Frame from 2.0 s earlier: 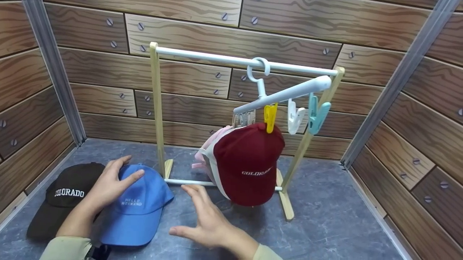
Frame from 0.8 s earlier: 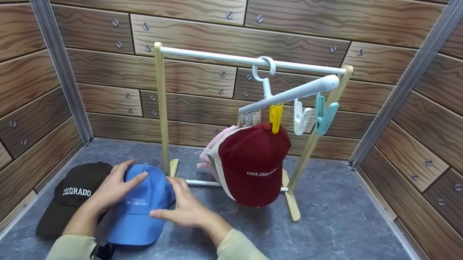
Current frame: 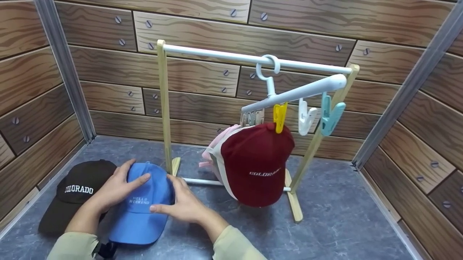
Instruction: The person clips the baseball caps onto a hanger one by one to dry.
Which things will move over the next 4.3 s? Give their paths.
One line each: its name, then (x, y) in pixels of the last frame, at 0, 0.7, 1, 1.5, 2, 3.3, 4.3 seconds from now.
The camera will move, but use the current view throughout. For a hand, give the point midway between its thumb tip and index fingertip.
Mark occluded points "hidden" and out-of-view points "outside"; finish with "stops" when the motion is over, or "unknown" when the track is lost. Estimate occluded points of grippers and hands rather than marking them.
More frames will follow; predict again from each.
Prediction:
blue baseball cap: (143, 203) (147, 208) (150, 209) (153, 212) (154, 212) stops
left hand: (151, 169) (158, 173) (163, 175) (165, 178) (163, 180) (158, 181) (154, 173)
right hand: (169, 191) (178, 186) (179, 187) (178, 189) (181, 186) (186, 186) (185, 183)

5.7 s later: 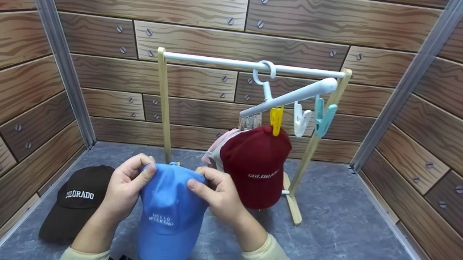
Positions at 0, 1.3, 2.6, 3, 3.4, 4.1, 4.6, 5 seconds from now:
blue baseball cap: (169, 212) (195, 210) (218, 209) (226, 209) (239, 211) (254, 211) (258, 211) (258, 211)
left hand: (166, 172) (192, 169) (216, 170) (224, 171) (237, 172) (253, 174) (257, 177) (260, 177)
right hand: (199, 186) (226, 183) (249, 182) (258, 182) (272, 181) (287, 180) stops

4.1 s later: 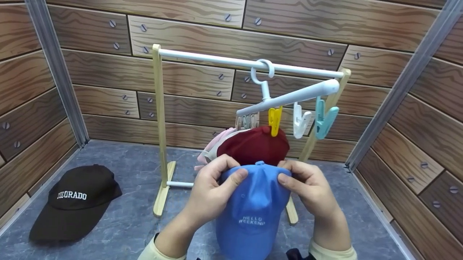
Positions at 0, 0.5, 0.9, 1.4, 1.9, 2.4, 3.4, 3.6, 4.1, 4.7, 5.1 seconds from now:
blue baseball cap: (252, 212) (255, 212) (256, 212) (259, 212) (266, 208) (271, 201) (269, 191) (270, 189) (266, 187) (262, 185) (261, 184)
left hand: (251, 176) (254, 178) (257, 178) (262, 177) (275, 172) (280, 163) (277, 150) (277, 148) stops
right hand: (284, 181) (288, 183) (287, 183) (292, 181) (302, 178) (309, 171) (306, 158) (306, 154) (305, 145) (298, 124) (297, 119)

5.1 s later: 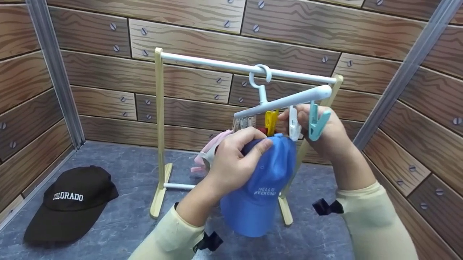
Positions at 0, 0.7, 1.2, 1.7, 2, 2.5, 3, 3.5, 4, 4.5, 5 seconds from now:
blue baseball cap: (259, 185) (259, 185) (262, 184) (268, 183) (270, 183) (264, 183) (259, 183) (252, 183) (247, 183) (240, 181) (234, 180)
pale blue hanger with clips: (279, 103) (277, 103) (276, 103) (276, 103) (276, 104) (275, 108) (268, 112) (263, 112) (257, 113) (255, 112) (253, 111)
left hand: (275, 147) (277, 149) (279, 146) (280, 140) (280, 142) (279, 146) (267, 151) (249, 155) (232, 159) (223, 161) (219, 163)
right hand: (294, 122) (289, 119) (288, 120) (288, 121) (291, 123) (295, 133) (299, 145) (287, 165) (276, 172) (271, 175) (269, 178)

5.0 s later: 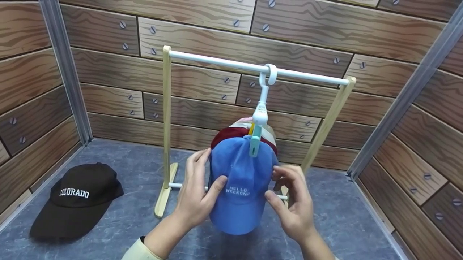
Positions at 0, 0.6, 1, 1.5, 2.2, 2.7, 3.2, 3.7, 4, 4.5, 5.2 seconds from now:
blue baseball cap: (240, 184) (235, 181) (227, 177) (214, 160) stops
black Colorado baseball cap: (74, 200) (74, 200) (74, 200) (74, 200) (74, 200) (74, 200) (74, 200) (74, 200) (74, 200) (74, 200) (85, 197)
pale blue hanger with clips: (261, 112) (254, 109) (249, 107) (241, 102) stops
left hand: (224, 164) (216, 168) (206, 170) (189, 169) (163, 161) (147, 156) (135, 156) (122, 157) (116, 159) (105, 164) (98, 169)
right hand: (276, 181) (264, 189) (251, 197) (230, 212) (202, 223) (186, 224) (166, 223) (150, 221) (143, 223) (134, 218) (133, 210)

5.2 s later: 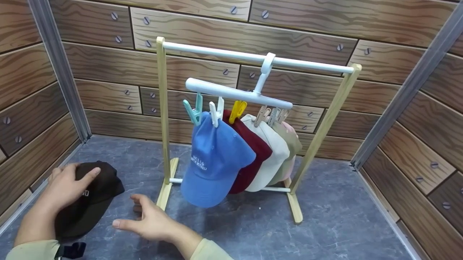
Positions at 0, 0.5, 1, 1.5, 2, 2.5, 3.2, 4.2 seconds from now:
black Colorado baseball cap: (84, 199) (85, 199) (92, 201) (106, 206) (112, 212) (113, 216) (116, 221) (116, 224)
left hand: (97, 167) (98, 170) (104, 174) (121, 180) (124, 184) (123, 184) (129, 190) (145, 192)
right hand: (135, 208) (133, 206) (135, 206) (139, 203) (144, 200) (147, 197) (148, 196) (149, 200)

